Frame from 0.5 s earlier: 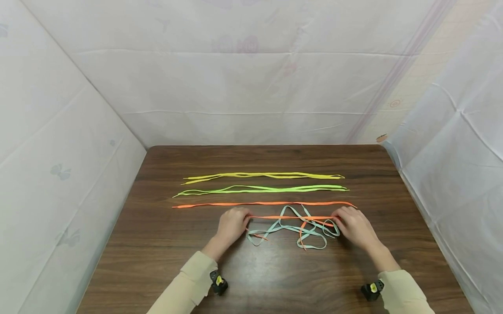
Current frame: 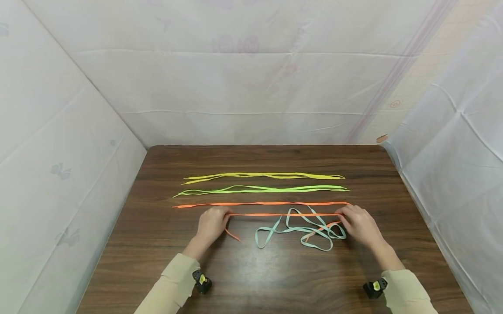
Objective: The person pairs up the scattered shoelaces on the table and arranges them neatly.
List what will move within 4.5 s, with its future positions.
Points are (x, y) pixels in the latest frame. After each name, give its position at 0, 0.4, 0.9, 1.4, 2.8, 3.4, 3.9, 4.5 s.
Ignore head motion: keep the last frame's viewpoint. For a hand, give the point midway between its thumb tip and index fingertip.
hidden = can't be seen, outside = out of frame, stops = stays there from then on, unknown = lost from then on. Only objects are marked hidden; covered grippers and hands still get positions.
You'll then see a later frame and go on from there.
orange shoelace: (281, 215) (275, 213) (270, 213) (266, 213) (263, 204) stops
left hand: (224, 215) (208, 212) (189, 210) (175, 210) (169, 204) (170, 206) (169, 208) (179, 206)
right hand: (332, 217) (335, 216) (341, 216) (344, 214) (345, 204) stops

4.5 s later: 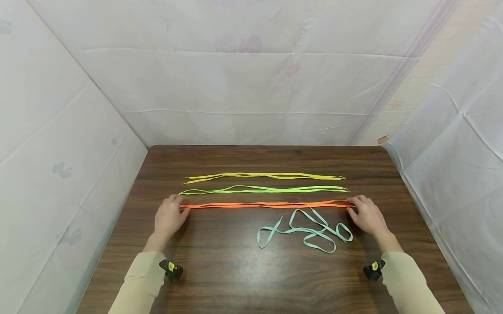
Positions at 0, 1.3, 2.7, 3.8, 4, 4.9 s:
light blue shoelace: (305, 230) (305, 230) (298, 230) (293, 224) (292, 224) (278, 221)
left hand: (180, 206) (253, 224) (245, 218) (235, 221) (231, 220) (209, 222)
right hand: (342, 206) (301, 220) (294, 232) (305, 225) (308, 225) (325, 221)

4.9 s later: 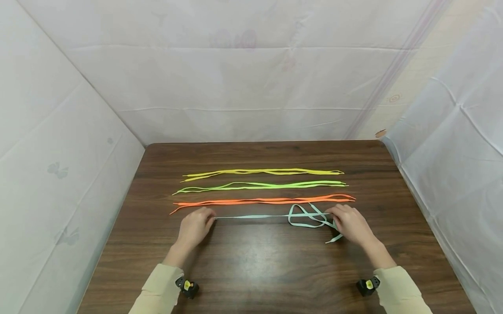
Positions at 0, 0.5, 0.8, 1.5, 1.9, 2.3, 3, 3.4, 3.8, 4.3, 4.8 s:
light blue shoelace: (277, 216) (272, 217) (269, 215) (265, 212) (264, 207) (263, 206) (263, 208) (260, 211) stops
light blue shoelace: (313, 225) (313, 225) (313, 225) (313, 225) (313, 225) (313, 225) (313, 225) (313, 225) (313, 225) (314, 233) (317, 241)
left hand: (208, 219) (193, 221) (185, 220) (174, 214) (173, 209) (173, 208) (170, 209) (166, 212) (169, 215) stops
right hand: (323, 215) (337, 213) (338, 212) (340, 207) (341, 202) (341, 203) (341, 204) (333, 207) (316, 216) (311, 224) (313, 229)

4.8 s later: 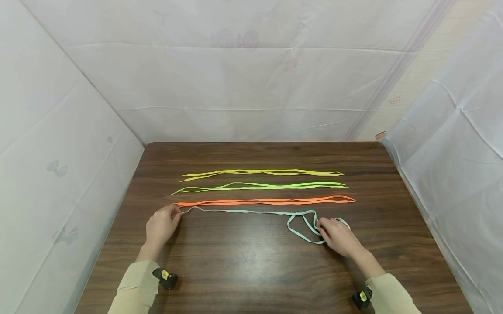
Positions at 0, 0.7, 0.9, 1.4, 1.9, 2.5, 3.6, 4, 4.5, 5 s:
left hand: (171, 215) (167, 217) (164, 216) (163, 215) (166, 215) (170, 216) (201, 211) (231, 213) (268, 218) (297, 232)
right hand: (312, 230) (317, 231) (321, 226) (332, 213) (339, 211) (344, 212) (341, 214) (342, 220) (338, 228) (335, 234)

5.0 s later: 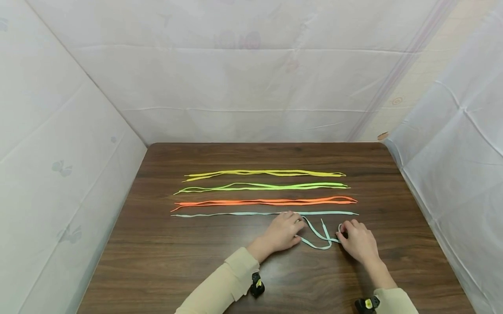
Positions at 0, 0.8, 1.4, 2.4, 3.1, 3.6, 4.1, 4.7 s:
light blue shoelace: (322, 247) (323, 248) (317, 240) (291, 222) (275, 222) (269, 218) (266, 221) (265, 218)
left hand: (298, 232) (308, 245) (300, 239) (237, 225) (213, 218) (197, 220) (183, 221) (171, 219)
right hand: (336, 235) (341, 227) (344, 224) (347, 219) (346, 220) (347, 220) stops

